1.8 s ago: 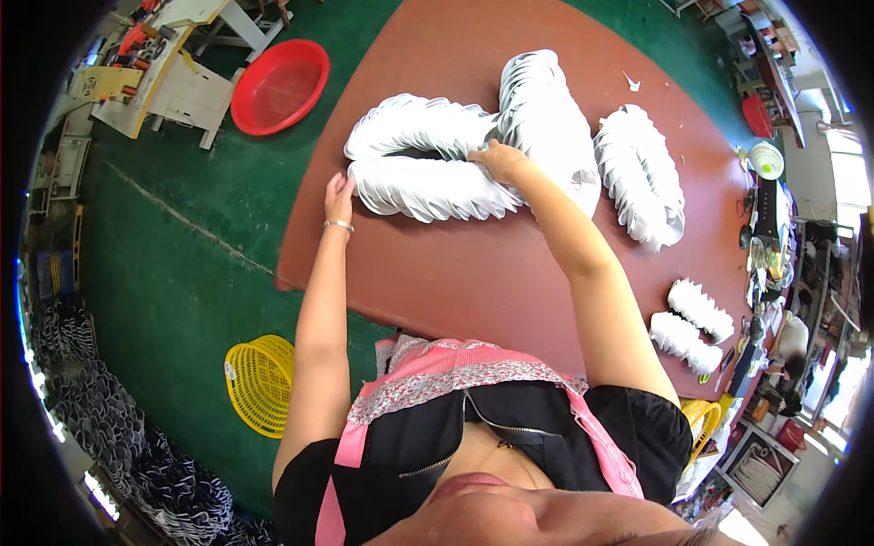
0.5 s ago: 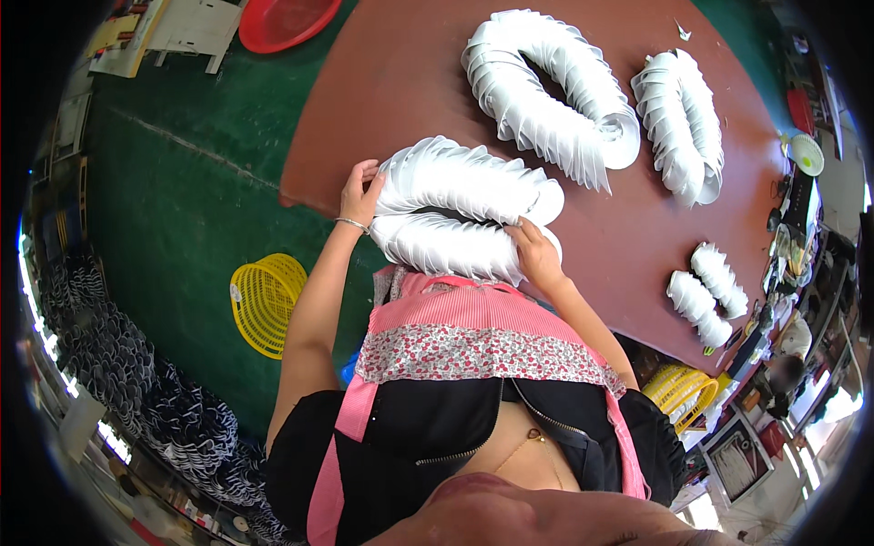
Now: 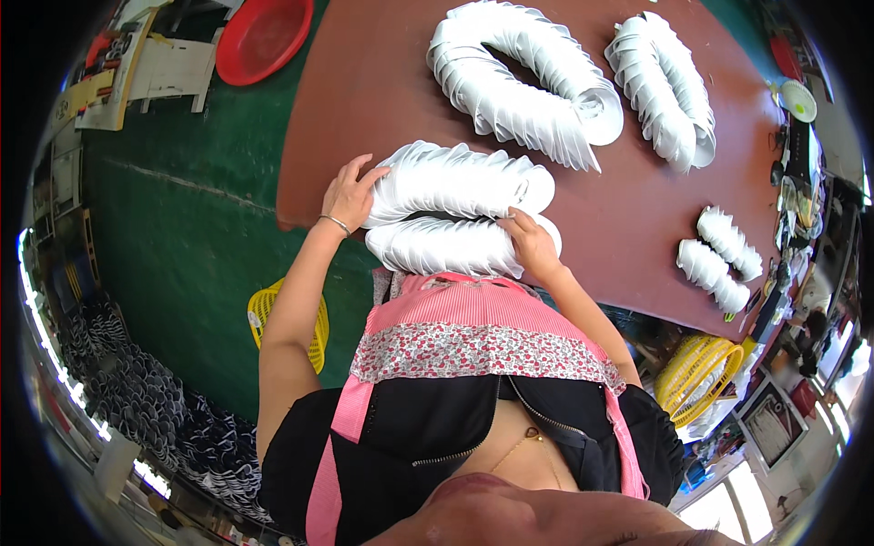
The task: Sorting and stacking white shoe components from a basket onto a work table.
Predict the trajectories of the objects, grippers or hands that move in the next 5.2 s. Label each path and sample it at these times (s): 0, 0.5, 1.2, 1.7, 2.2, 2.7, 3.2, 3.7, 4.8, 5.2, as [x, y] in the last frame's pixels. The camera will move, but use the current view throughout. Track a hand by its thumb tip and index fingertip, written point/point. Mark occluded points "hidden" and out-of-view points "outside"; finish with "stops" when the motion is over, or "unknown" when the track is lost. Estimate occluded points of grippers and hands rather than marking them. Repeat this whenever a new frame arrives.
left hand: [369, 190]/[388, 172] [397, 168]/[379, 166] [428, 166]/[411, 157] [420, 167]/[459, 159] [451, 168]/[452, 153] [456, 172]/[490, 170] [496, 171]/[491, 163] [390, 170]/[389, 150] [391, 257]/[404, 248] [394, 258]/[403, 250]
right hand: [516, 238]/[503, 222] [514, 238]/[500, 223] [509, 238]/[497, 224] [506, 236]/[496, 223] [504, 234]/[496, 221] [501, 234]/[493, 222] [499, 232]/[491, 220] [505, 225]/[494, 214] [512, 213]/[497, 200] [511, 213]/[496, 200]

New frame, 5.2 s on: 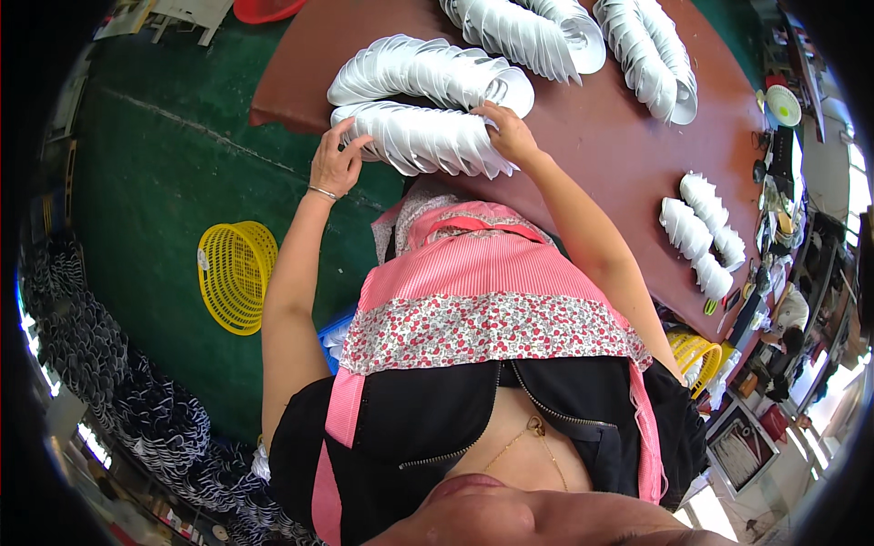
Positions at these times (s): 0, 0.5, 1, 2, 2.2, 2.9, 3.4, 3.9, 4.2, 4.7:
bundle of nested white shoe components: [427, 106] [428, 106] [434, 101] [413, 107] [411, 106] [404, 107] [397, 106] [394, 110] [392, 111] [386, 108]
left hand: [358, 150]/[369, 136] [375, 159]/[369, 136] [392, 163]/[372, 135] [389, 168]/[399, 161] [420, 163]/[401, 162] [417, 156]/[441, 140] [410, 160]/[415, 151] [438, 154]/[430, 140] [428, 162]/[459, 145] [427, 162]/[454, 163]
right hand: [488, 129]/[474, 112] [492, 125]/[475, 112] [496, 125]/[475, 110] [484, 128]/[467, 111] [482, 127]/[465, 111] [474, 128]/[462, 111] [472, 128]/[458, 114] [474, 131]/[455, 114] stops

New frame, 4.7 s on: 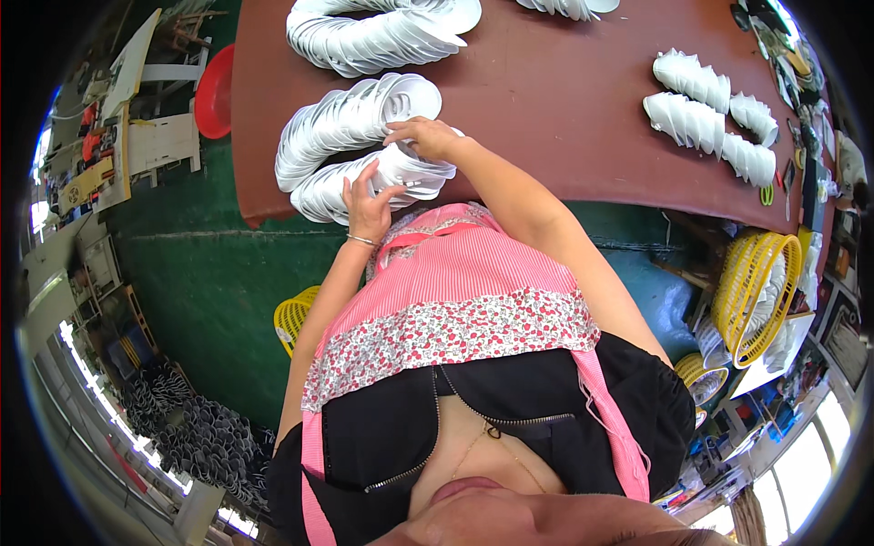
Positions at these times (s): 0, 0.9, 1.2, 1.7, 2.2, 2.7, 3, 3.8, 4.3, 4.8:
bundle of nested white shoe components: [361, 150] [365, 153] [371, 146] [400, 103] [418, 214] [474, 335] [476, 359] [476, 359] hidden hidden
left hand: [382, 197]/[403, 186] [395, 195]/[402, 183] [407, 181]/[420, 156] [429, 284]/[423, 273] [514, 313]/[516, 310] [592, 334]/[589, 325] [592, 303]/[591, 295] [476, 367]/[473, 362] [400, 283]/[395, 276] [409, 254]/[405, 249]
right hand: [415, 147]/[386, 145] [418, 152]/[389, 148] [423, 153]/[394, 143] [410, 129]/[404, 126] [392, 311]/[385, 293] [467, 403]/[463, 391] [538, 374]/[531, 364] [458, 247]/[463, 242] [467, 84]/[465, 80] [410, 32]/[416, 27]

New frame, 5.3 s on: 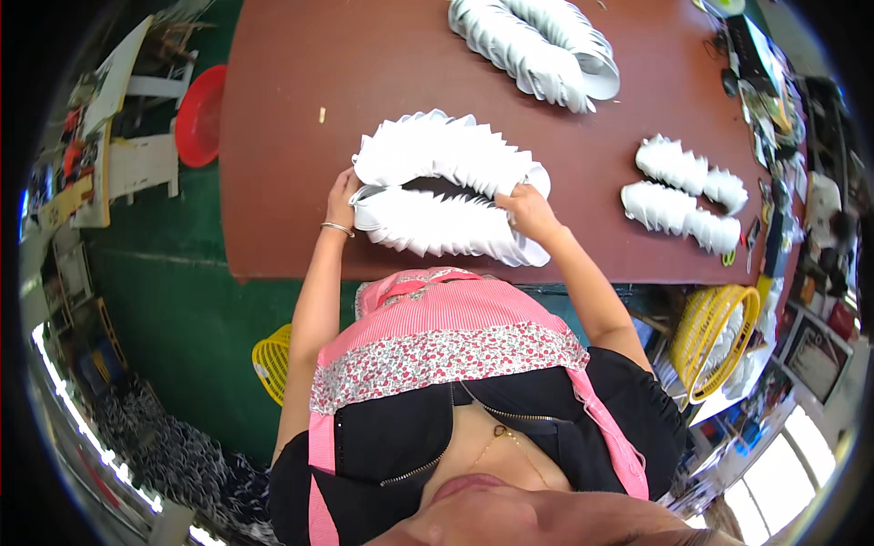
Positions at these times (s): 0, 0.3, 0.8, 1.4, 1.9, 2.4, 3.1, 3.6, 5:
bundle of nested white shoe components: [448, 187] [442, 196] [410, 216] [411, 212] [415, 210] [422, 214] [428, 216] [434, 221] [435, 223]
left hand: [354, 168]/[357, 167] [362, 192]/[359, 180] [343, 184]/[350, 195] [348, 184]/[370, 171] [377, 168]/[396, 156] [362, 170]/[387, 162] [400, 166]/[437, 153] [436, 165]/[420, 152] [457, 174]/[466, 161]
right hand: [510, 211]/[502, 205] [492, 233]/[488, 226] [488, 241]/[477, 233] [486, 241]/[474, 234] [479, 240]/[473, 236] [471, 237]/[467, 230] [464, 233]/[461, 227] [459, 231]/[456, 225] [453, 226]/[450, 221]

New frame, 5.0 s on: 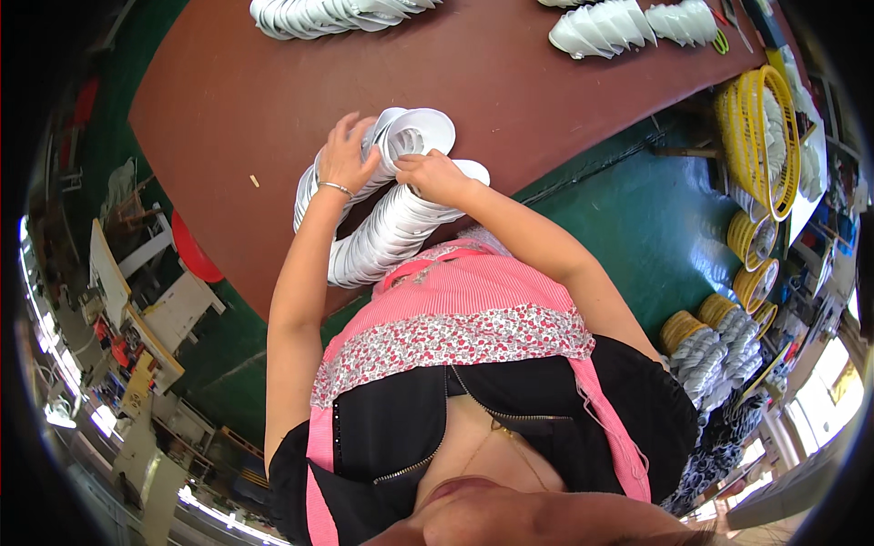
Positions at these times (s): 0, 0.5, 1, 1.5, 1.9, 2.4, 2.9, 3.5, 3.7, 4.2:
bundle of nested white shoe components: [382, 199] [368, 168] [370, 157] [365, 163] [362, 165] [360, 168] [359, 178] stops
left hand: [374, 144]/[373, 127] [298, 255]/[281, 248] [353, 261]/[339, 253] [373, 254]/[362, 253] [371, 249]/[364, 238] [399, 227]/[378, 233] [392, 235]/[377, 212] [393, 219]/[379, 217] [395, 201]/[376, 208] [393, 219]/[386, 194]
right hand: [413, 185]/[409, 183] [390, 128]/[379, 134] [395, 116]/[384, 122] [394, 123]/[379, 130] [390, 130]/[377, 134] [390, 137]/[377, 140] [392, 147]/[378, 150] [391, 146]/[377, 149] [390, 149]/[378, 152] [401, 155]/[385, 157]

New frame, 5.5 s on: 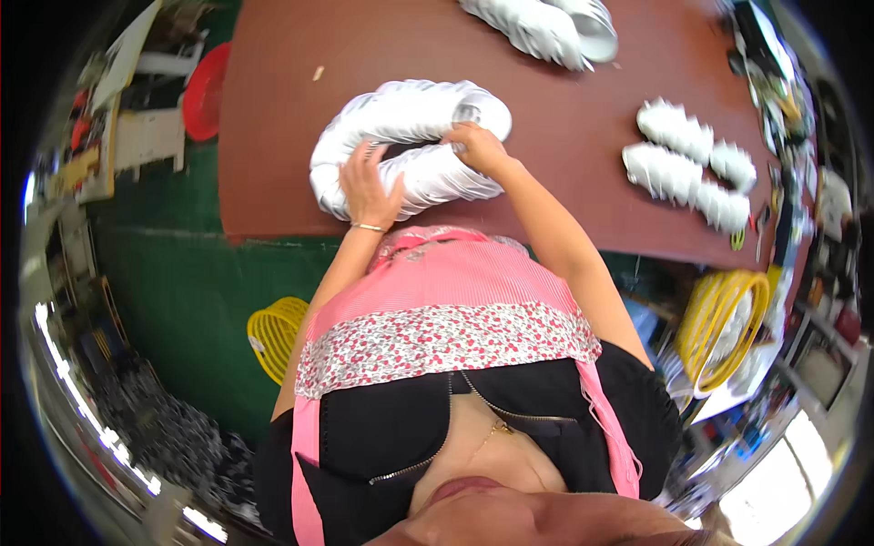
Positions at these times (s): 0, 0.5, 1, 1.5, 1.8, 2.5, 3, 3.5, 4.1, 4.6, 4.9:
bundle of nested white shoe components: [406, 146] [434, 156] [448, 238] [447, 349] [415, 376] [408, 379] hidden hidden hidden hidden hidden
bundle of nested white shoe components: [544, 27] [544, 27] [544, 27] [544, 27] [544, 27] [544, 27] [544, 27] outside [489, 142] [453, 174] [443, 174]
left hand: [402, 174]/[376, 150] [347, 167]/[351, 176] [409, 291]/[416, 279] [522, 369]/[526, 367] [584, 352]/[586, 350] [486, 384]/[484, 385] [397, 297]/[392, 291] [403, 319]/[397, 314] [380, 143]/[376, 139] [383, 162]/[385, 161] [379, 147]/[384, 157]
right hand: [453, 153]/[442, 144] [479, 160]/[470, 153] [464, 279]/[464, 275] [440, 383]/[437, 366] [425, 403]/[423, 394] [420, 300]/[421, 294] [552, 56]/[559, 42] [549, 34]/[539, 18] [532, 189]/[532, 179] [540, 200]/[528, 190] [542, 199]/[532, 191]

